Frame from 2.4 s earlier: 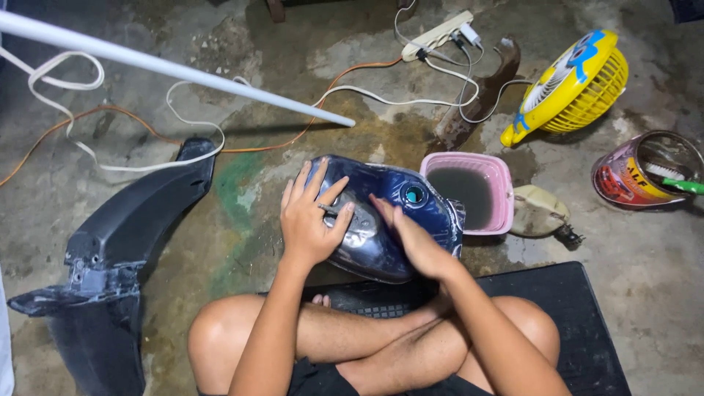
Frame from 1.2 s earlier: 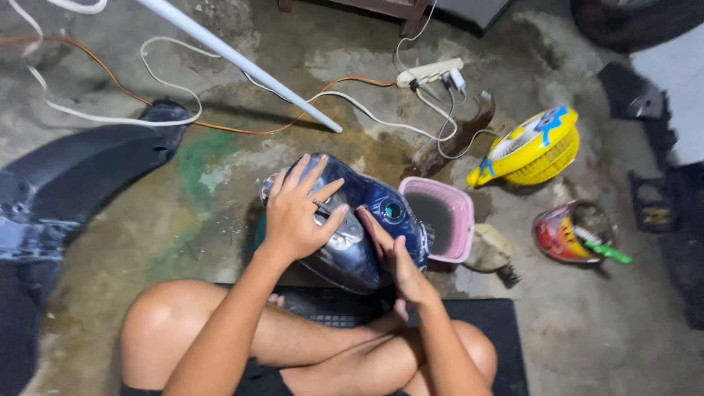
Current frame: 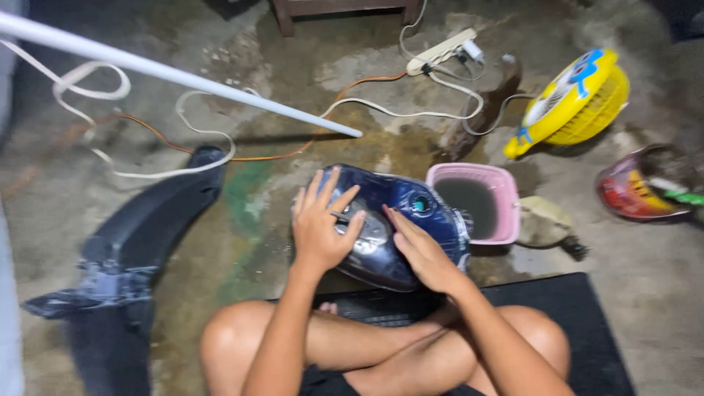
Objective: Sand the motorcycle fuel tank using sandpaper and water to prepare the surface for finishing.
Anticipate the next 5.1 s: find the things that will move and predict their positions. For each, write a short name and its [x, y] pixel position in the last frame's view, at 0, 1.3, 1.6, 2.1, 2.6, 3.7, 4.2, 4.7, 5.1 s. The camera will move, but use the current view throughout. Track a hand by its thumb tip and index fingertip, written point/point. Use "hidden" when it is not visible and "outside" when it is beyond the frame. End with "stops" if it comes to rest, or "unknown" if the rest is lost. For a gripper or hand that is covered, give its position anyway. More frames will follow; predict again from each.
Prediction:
right hand: [397, 235]/[386, 210] [415, 221]/[392, 214] [411, 221]/[388, 214] [403, 231]/[392, 216] [404, 231]/[392, 216] [411, 231]/[381, 215] [414, 224]/[391, 216] [414, 229]/[386, 217] [418, 220]/[391, 215]

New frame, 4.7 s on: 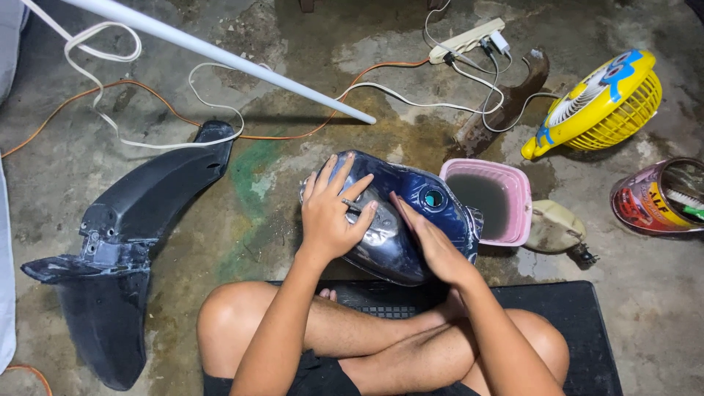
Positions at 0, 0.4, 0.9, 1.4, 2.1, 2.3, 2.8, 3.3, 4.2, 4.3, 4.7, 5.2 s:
reddish-brown sandpaper: [399, 208] [400, 204] [399, 204] [397, 206] [400, 203] [400, 204] [399, 205] [481, 194] [483, 191] [488, 191] [488, 188] [400, 208]
right hand: [418, 214]/[390, 199] [424, 204]/[395, 197] [413, 206]/[391, 196] [419, 211]/[389, 197] [417, 204]/[395, 197] [414, 212]/[394, 196] [402, 221]/[391, 198] [483, 194]/[483, 193] [488, 196]/[487, 187] [495, 190]/[494, 180] [491, 189]/[497, 174] [416, 210]/[395, 198]

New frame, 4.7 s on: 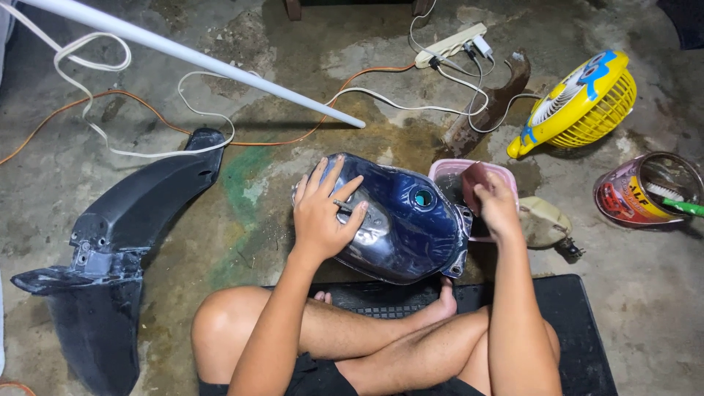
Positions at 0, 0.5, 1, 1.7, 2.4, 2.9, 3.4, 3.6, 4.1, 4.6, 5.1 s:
reddish-brown sandpaper: [475, 186] [390, 208] [384, 205] [398, 202] [432, 225] [385, 206] [383, 204] [389, 209] stops
left hand: [365, 204]/[363, 181] [365, 204]/[359, 173] [364, 203]/[359, 171] [362, 200]/[363, 168] [346, 235]/[334, 192] [347, 223]/[335, 181] [358, 206]/[353, 169] [359, 208]/[353, 167] [366, 204]/[354, 159] [366, 205]/[358, 168] [365, 206]/[359, 170]
right hand: [478, 187]/[483, 173] [405, 209]/[385, 199] [405, 201]/[373, 195] [410, 202]/[392, 200] [446, 235]/[422, 218] [388, 221]/[368, 206] [408, 205]/[374, 200] [408, 204]/[382, 202] [404, 207]/[382, 198] [407, 206]/[386, 201] [408, 207]/[379, 202]

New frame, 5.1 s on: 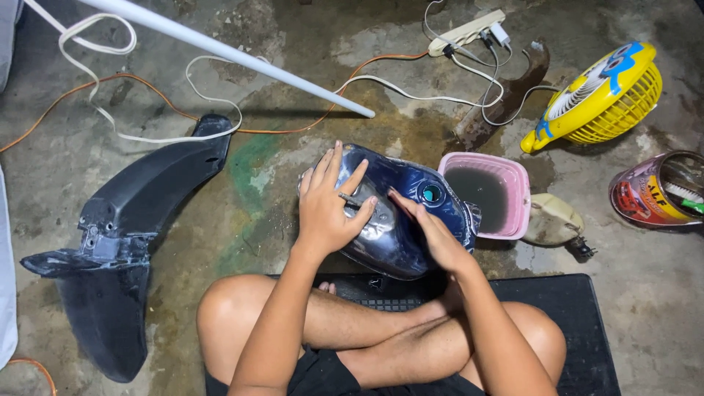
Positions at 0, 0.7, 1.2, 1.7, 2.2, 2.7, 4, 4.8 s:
right hand: [416, 202]/[388, 195] [414, 209]/[389, 196] [415, 208]/[394, 197] [408, 208]/[391, 193] [411, 210]/[381, 194] [409, 212]/[382, 194] [408, 205]/[392, 195] [398, 211]/[389, 199]

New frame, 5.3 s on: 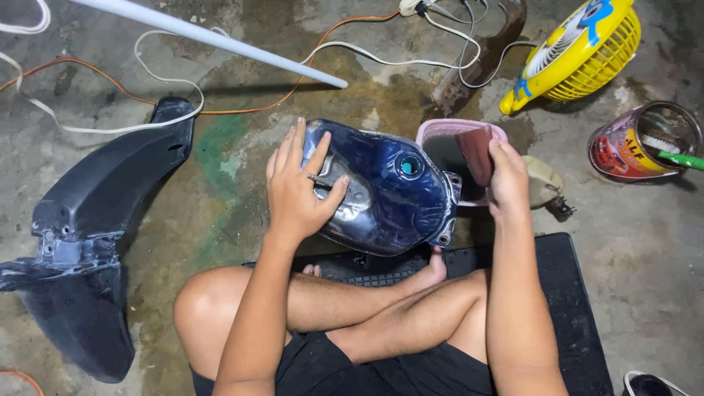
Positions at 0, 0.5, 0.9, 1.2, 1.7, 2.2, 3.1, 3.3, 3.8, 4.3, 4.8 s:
dark blue motorcycle fuel tank: [368, 188] [370, 192] [368, 192] [370, 192] [363, 189] [361, 184] [341, 166] [347, 168] [343, 165] [336, 165] [335, 170]
reddish-brown sandpaper: [476, 156] [452, 157] [465, 161] [448, 167] [449, 170] [438, 174] [462, 160] [456, 170] [465, 153] [411, 131] [411, 124]
left hand: [346, 178]/[329, 135] [355, 181]/[266, 126] [358, 181]/[252, 135] [350, 180]/[256, 130] [331, 162]/[287, 80] [324, 137]/[288, 107] [350, 83]/[349, 70] [370, 89]/[377, 79] [388, 108]/[389, 98] [394, 107]/[381, 90] [379, 78]/[382, 61]
right hand: [491, 139]/[484, 137] [447, 160]/[452, 153] [459, 169]/[462, 159] [445, 175]/[444, 163] [443, 173]/[439, 165] [434, 178]/[430, 169] [459, 166]/[457, 161] [454, 179]/[452, 170] [468, 160]/[466, 151] [408, 161]/[393, 141] [413, 141]/[397, 132]

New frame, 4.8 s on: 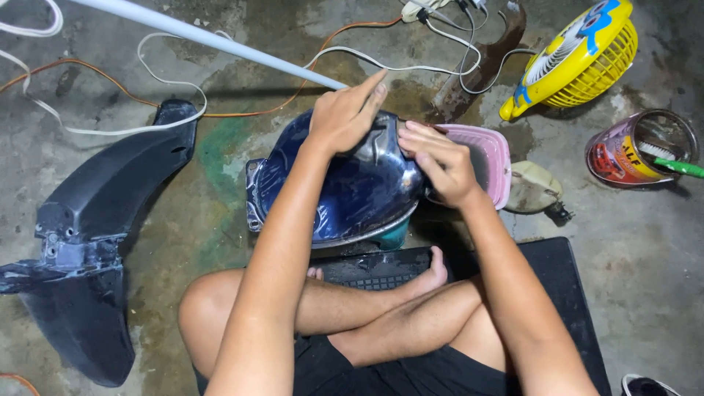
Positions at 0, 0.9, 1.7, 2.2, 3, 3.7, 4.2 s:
reddish-brown sandpaper: [416, 135] [410, 137] [405, 140] [416, 160] [412, 130] [426, 181] [426, 175]
left hand: [384, 89]/[387, 70] [383, 90]/[389, 80] [381, 88]/[380, 78] [382, 87]/[369, 60] [387, 89]/[371, 86] [389, 94]/[371, 77] [387, 94]/[370, 74]
right hand: [417, 152]/[402, 143] [417, 173]/[392, 155] [424, 186]/[387, 152] [420, 209]/[392, 171] [387, 167]/[385, 134] [380, 229]/[387, 183] [385, 212]/[392, 164]

